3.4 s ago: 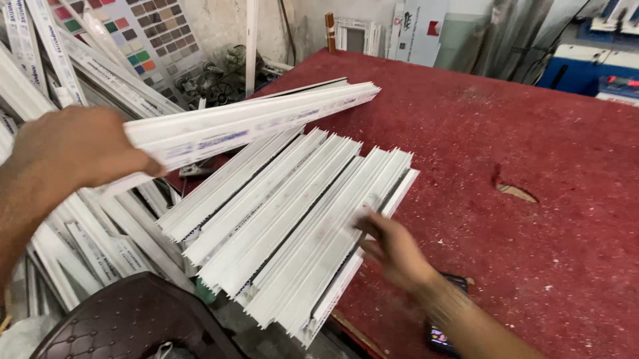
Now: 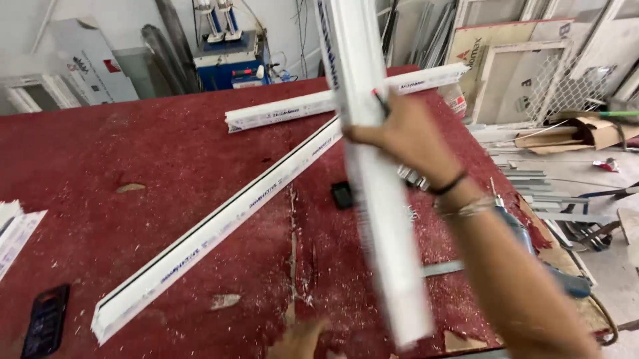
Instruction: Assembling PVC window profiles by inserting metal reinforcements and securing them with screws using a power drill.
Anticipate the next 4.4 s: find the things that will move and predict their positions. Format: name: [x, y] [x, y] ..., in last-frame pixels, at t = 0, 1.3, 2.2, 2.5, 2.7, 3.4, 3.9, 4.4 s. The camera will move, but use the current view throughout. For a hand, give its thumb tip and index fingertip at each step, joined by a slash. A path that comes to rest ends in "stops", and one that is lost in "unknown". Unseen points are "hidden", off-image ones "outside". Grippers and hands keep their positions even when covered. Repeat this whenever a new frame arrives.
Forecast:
white PVC window profile: [374, 160] [289, 357] [326, 349] [299, 350] [299, 350] [299, 350] [306, 345] [333, 304]
white PVC window profile: [240, 207] [259, 210] [267, 221] [270, 191] [282, 160] [201, 238] [226, 239] [226, 239]
black and red marker pen: [380, 101] outside [296, 358] [241, 356] [276, 325] [377, 260] [439, 290] [517, 295]
left hand: [327, 356]/[313, 320] [218, 267]/[192, 244] [205, 254]/[219, 262] [217, 206]/[263, 217] [260, 182]/[287, 189] [251, 243]/[263, 262] [277, 358]/[277, 331] [363, 344]/[342, 294]
right hand: [349, 131]/[374, 114] outside/[327, 331] [272, 352]/[279, 335] outside/[244, 314] [244, 340]/[305, 270] [391, 258]/[374, 232] [420, 277]/[434, 258] [531, 281]/[508, 293]

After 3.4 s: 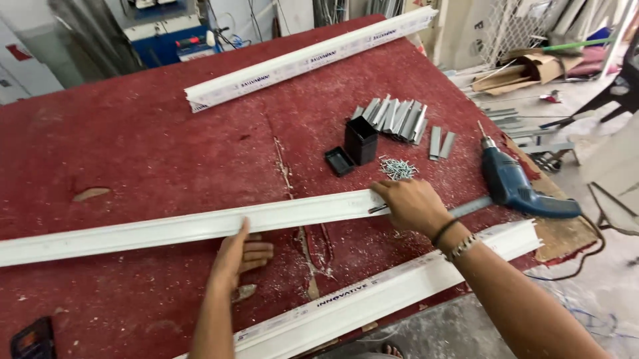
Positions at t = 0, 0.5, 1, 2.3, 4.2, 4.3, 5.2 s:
white PVC window profile: [349, 307] [325, 307] [336, 275] [313, 289] hidden hidden [342, 282]
white PVC window profile: [185, 227] [211, 229] stops
black and red marker pen: [379, 208] [447, 224] [512, 212] [451, 187] [499, 223] [521, 210] [513, 252]
long flat metal strip: [469, 207] [469, 207] [469, 207] [438, 199] [447, 187] stops
left hand: [245, 220]/[260, 236] [297, 323]/[290, 298] [384, 289]/[353, 249] [428, 274]/[399, 249] unknown
right hand: [393, 204]/[371, 182] [426, 215]/[436, 195] [523, 197]/[503, 212] [463, 191]/[441, 188] [485, 218]/[477, 202] [522, 210]/[502, 189] [496, 244]/[495, 239]

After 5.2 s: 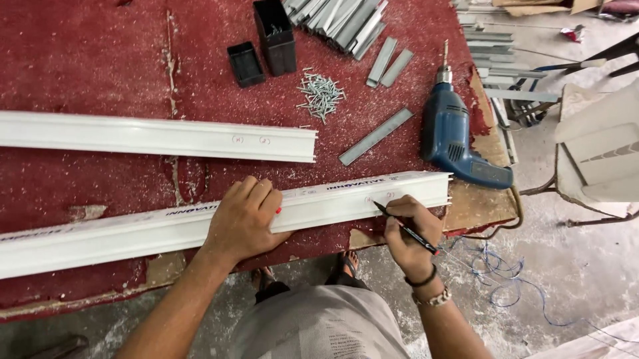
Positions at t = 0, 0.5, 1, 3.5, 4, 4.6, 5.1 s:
white PVC window profile: [185, 229] [187, 227] [188, 232] [333, 212] [389, 201] [381, 197] [386, 205]
black and red marker pen: [407, 229] [397, 223] [493, 200] [428, 249] [238, 245] [234, 235] [285, 242]
blue power drill: [448, 132] [448, 132] [458, 136] [427, 103] stops
left hand: [293, 230]/[273, 210] [296, 230]/[275, 208] [296, 235]/[277, 206] [84, 227]/[77, 235] [132, 216]/[137, 227] [120, 215]/[137, 227] [99, 215]/[110, 217]
right hand: [394, 217]/[394, 211] [384, 210]/[387, 208] [494, 175]/[492, 160] [422, 243]/[423, 238] [204, 247]/[198, 239] [193, 231]/[192, 227] [249, 245]/[245, 242]

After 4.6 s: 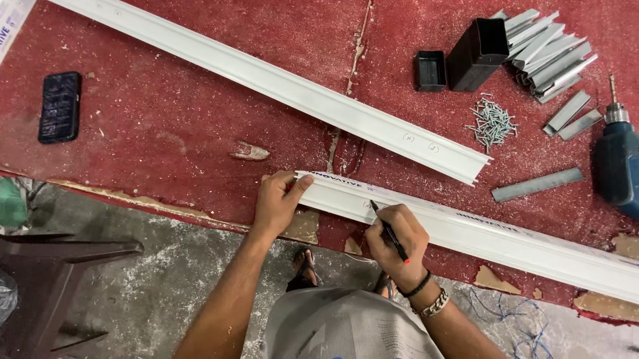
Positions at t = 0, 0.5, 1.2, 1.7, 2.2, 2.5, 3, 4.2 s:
white PVC window profile: [544, 254] [542, 263] [560, 268] [560, 268] [577, 276] [533, 262] [513, 259] [535, 262]
black and red marker pen: [390, 233] [442, 261] [541, 306] [534, 304] [563, 227] [566, 164] [546, 157] [516, 157]
left hand: [311, 179]/[307, 192] [293, 172]/[290, 176] [484, 252]/[494, 239] [519, 296]/[556, 270] [510, 264]/[531, 210] [432, 238]/[427, 208] [407, 251]/[410, 209] [393, 228]/[381, 199]
right hand: [378, 219]/[380, 215] [426, 251]/[424, 247] [554, 310]/[545, 285] [533, 302]/[533, 287] [562, 238]/[559, 219] [558, 167]/[561, 164] [527, 157]/[536, 159] [556, 68]/[540, 42]

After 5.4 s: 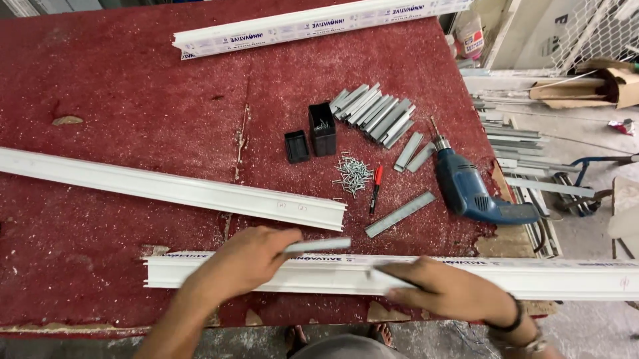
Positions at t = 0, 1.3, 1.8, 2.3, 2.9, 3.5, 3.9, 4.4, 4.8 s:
white PVC window profile: [419, 275] [332, 281] [253, 254] [252, 253] [259, 258] [260, 250] [263, 251] [253, 250] [251, 253]
short metal reinforcement channel: [394, 279] hidden hidden [510, 314] [516, 308] hidden hidden hidden hidden
short metal reinforcement channel: [315, 245] [407, 151] stops
left hand: [284, 258]/[289, 259] [374, 305]/[371, 265] [191, 252]/[207, 227] [352, 296]/[344, 251] [365, 301]/[359, 253] [370, 292]/[356, 250] [373, 291]/[359, 249] [371, 291]/[360, 249] [380, 285]/[363, 247]

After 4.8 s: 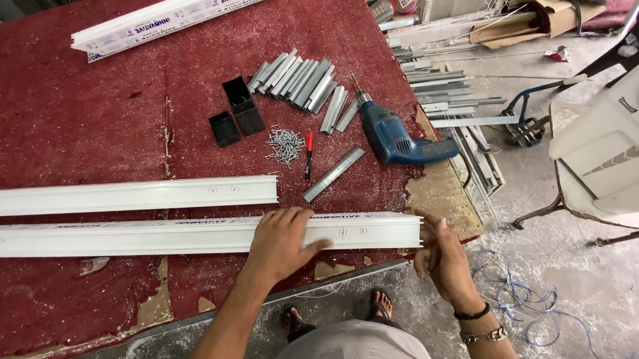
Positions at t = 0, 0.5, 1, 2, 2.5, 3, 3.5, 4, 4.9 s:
white PVC window profile: [195, 237] [199, 233] [199, 233] [202, 234] [205, 237] [225, 235] [225, 234] [211, 233] [208, 234]
long flat metal strip: [333, 175] [343, 164] [399, 230] [403, 231] [402, 230] [400, 232] [402, 232] [461, 233] [447, 229]
left hand: [327, 243]/[308, 210] [325, 184]/[326, 177] [368, 224]/[373, 223] [367, 239]/[342, 210] [366, 240]/[344, 212] [365, 242]/[345, 214] [366, 242]/[344, 215] [311, 226]/[296, 210] [295, 222]/[281, 214]
right hand: [447, 218]/[417, 211] [452, 205]/[419, 208] [436, 225]/[426, 211] [441, 229]/[437, 221] [438, 229]/[433, 220] [436, 235]/[427, 228] [439, 236]/[429, 228] [497, 238]/[487, 235] [474, 232]/[464, 230]

